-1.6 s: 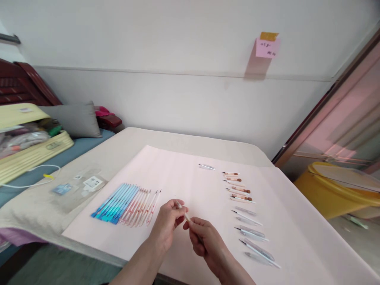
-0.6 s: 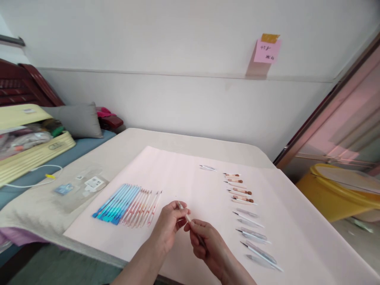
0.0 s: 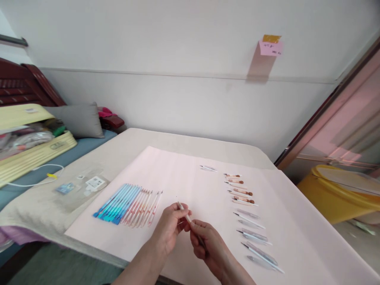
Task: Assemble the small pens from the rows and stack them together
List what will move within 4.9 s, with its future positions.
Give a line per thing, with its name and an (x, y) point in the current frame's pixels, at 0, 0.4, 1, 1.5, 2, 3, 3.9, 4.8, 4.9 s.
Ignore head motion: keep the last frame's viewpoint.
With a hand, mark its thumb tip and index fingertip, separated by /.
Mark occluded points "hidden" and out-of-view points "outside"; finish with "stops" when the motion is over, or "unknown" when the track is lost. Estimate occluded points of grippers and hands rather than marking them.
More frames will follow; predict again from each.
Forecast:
right hand: (191, 220)/(189, 230) (191, 220)/(189, 230) (191, 219)/(190, 230) (190, 220)/(190, 231) (190, 220)/(190, 230) (185, 226)/(186, 234) (191, 219)/(193, 231) stops

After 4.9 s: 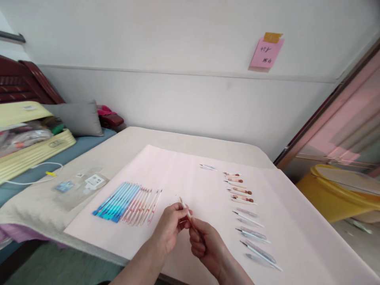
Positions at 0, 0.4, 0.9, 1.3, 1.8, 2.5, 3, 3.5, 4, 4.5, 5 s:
cream and pink patterned pen: (189, 215) (181, 210) (182, 210) (189, 211) (182, 215) (170, 199) (161, 196) (158, 206) stops
translucent white pen barrel: (208, 165) (208, 165) (208, 165) (208, 165) (208, 165) (208, 165) (208, 165) (204, 179) (200, 195) (194, 215) hidden
thin pen refill with dark tip: (207, 168) (207, 168) (207, 168) (207, 168) (207, 168) (207, 168) (207, 168) (202, 167) (197, 189) (193, 220) (196, 216)
left hand: (189, 209)/(189, 210) (180, 201)/(180, 202) (182, 203)/(182, 203) (176, 201)/(174, 198) (185, 209)/(187, 207) (173, 215)/(173, 214) (171, 211)/(172, 208) (178, 215)/(177, 209) (179, 218)/(181, 214) (184, 211)/(185, 202) (185, 210)/(184, 208)
right hand: (192, 217)/(191, 227) (190, 219)/(186, 227) (187, 225)/(186, 232) (189, 220)/(189, 223) (185, 227)/(183, 225) (190, 221)/(188, 224) (196, 202)/(195, 204) (205, 167)/(205, 165) (202, 191)/(199, 185) (202, 224)/(196, 213) (206, 224)/(198, 218)

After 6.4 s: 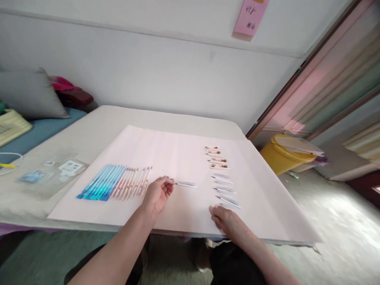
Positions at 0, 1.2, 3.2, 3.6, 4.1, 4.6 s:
small grey pen grip tip: (170, 181) (155, 175) (158, 174) (169, 174) (172, 177) (169, 177)
left hand: (167, 177)/(168, 177) (152, 173)/(153, 173) (155, 170)/(154, 171) (166, 170)/(168, 172) stops

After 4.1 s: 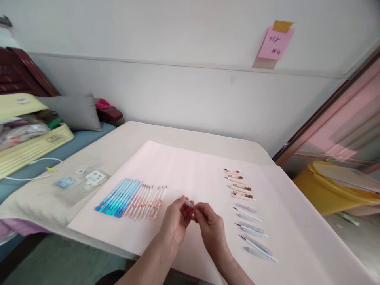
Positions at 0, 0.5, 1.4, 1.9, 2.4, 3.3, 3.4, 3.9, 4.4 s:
thin pen refill with dark tip: (201, 214) (201, 214) (200, 217) (194, 213) (195, 213) (199, 213) (195, 205) (183, 198) (185, 197)
small grey pen grip tip: (189, 203) (185, 203) (176, 199) (178, 201) (180, 201) (184, 207) (178, 202) (167, 194) (169, 194)
left hand: (186, 197)/(187, 199) (183, 196)/(184, 198) (176, 195)/(177, 196) (176, 195)/(177, 196) (178, 194)/(178, 196) (191, 205)/(190, 206) (186, 200)/(185, 202) (175, 193)/(174, 194) (177, 193)/(175, 194)
right hand: (197, 210)/(194, 211) (212, 202)/(210, 207) (209, 217)/(204, 218) (201, 217)/(200, 221) (203, 218)/(202, 222) (210, 204)/(206, 198) (213, 202)/(211, 196) (208, 213)/(203, 213) (211, 212)/(205, 212)

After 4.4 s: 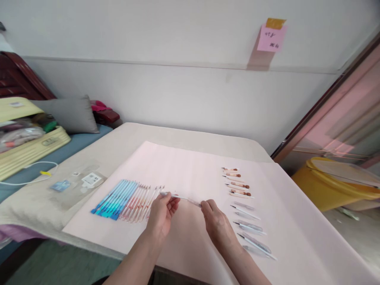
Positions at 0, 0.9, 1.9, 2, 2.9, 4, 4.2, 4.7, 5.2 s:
translucent white pen barrel: (198, 204) (197, 207) (190, 208) (188, 205) (187, 206) stops
thin pen refill with dark tip: (181, 197) (187, 202) hidden hidden hidden hidden hidden hidden hidden
small grey pen grip tip: (165, 194) (173, 195) (172, 193) (174, 193) (173, 191) (176, 191) (175, 192) (176, 191) (177, 189)
left hand: (173, 193)/(172, 194) (181, 193)/(181, 196) (181, 193)/(180, 193) (181, 194)/(180, 190) (179, 192)/(176, 186) (181, 194)/(177, 188) (180, 194)/(176, 188) (180, 195)/(176, 188) (183, 193)/(182, 193)
right hand: (208, 211)/(202, 212) (204, 209)/(197, 209) (198, 210)/(193, 214) (198, 210)/(193, 214) (196, 212)/(192, 218) (193, 213)/(192, 222) (192, 213)/(192, 222) (192, 214)/(189, 220) (191, 215)/(188, 220)

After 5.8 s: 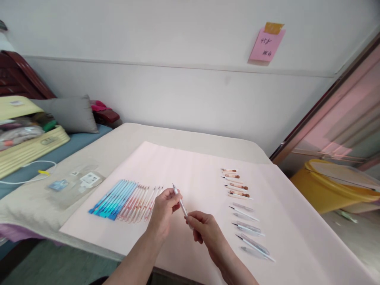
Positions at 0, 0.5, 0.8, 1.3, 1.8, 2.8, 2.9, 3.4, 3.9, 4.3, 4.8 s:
translucent white pen barrel: (182, 207) (178, 218) (159, 205) stops
small grey pen grip tip: (175, 189) (175, 202) (162, 193) hidden hidden hidden hidden hidden hidden hidden hidden
translucent grey-white pen barrel: (256, 244) (256, 244) (256, 244) (256, 244) (236, 234) (204, 220) (196, 215) (196, 215) (196, 199) stops
thin pen refill with dark tip: (256, 248) (256, 248) (256, 248) (256, 248) hidden hidden hidden (197, 214) stops
left hand: (182, 195)/(182, 194) (147, 179)/(144, 177) (150, 181)/(147, 179) (173, 190)/(171, 189) (187, 201)/(186, 200) (187, 202)/(187, 203) (188, 202)/(187, 202) (183, 203)/(182, 200) (185, 208)/(183, 205) (188, 208)/(186, 208) (177, 198)/(176, 198)
right hand: (187, 216)/(188, 224) (179, 227)/(177, 224) (171, 227)/(169, 221) (189, 230)/(184, 232) (259, 239)/(253, 237) (213, 225)/(210, 222) (204, 221)/(202, 218) (205, 221)/(202, 219) (203, 217)/(200, 216) (198, 213)/(196, 217) (206, 219)/(202, 219)

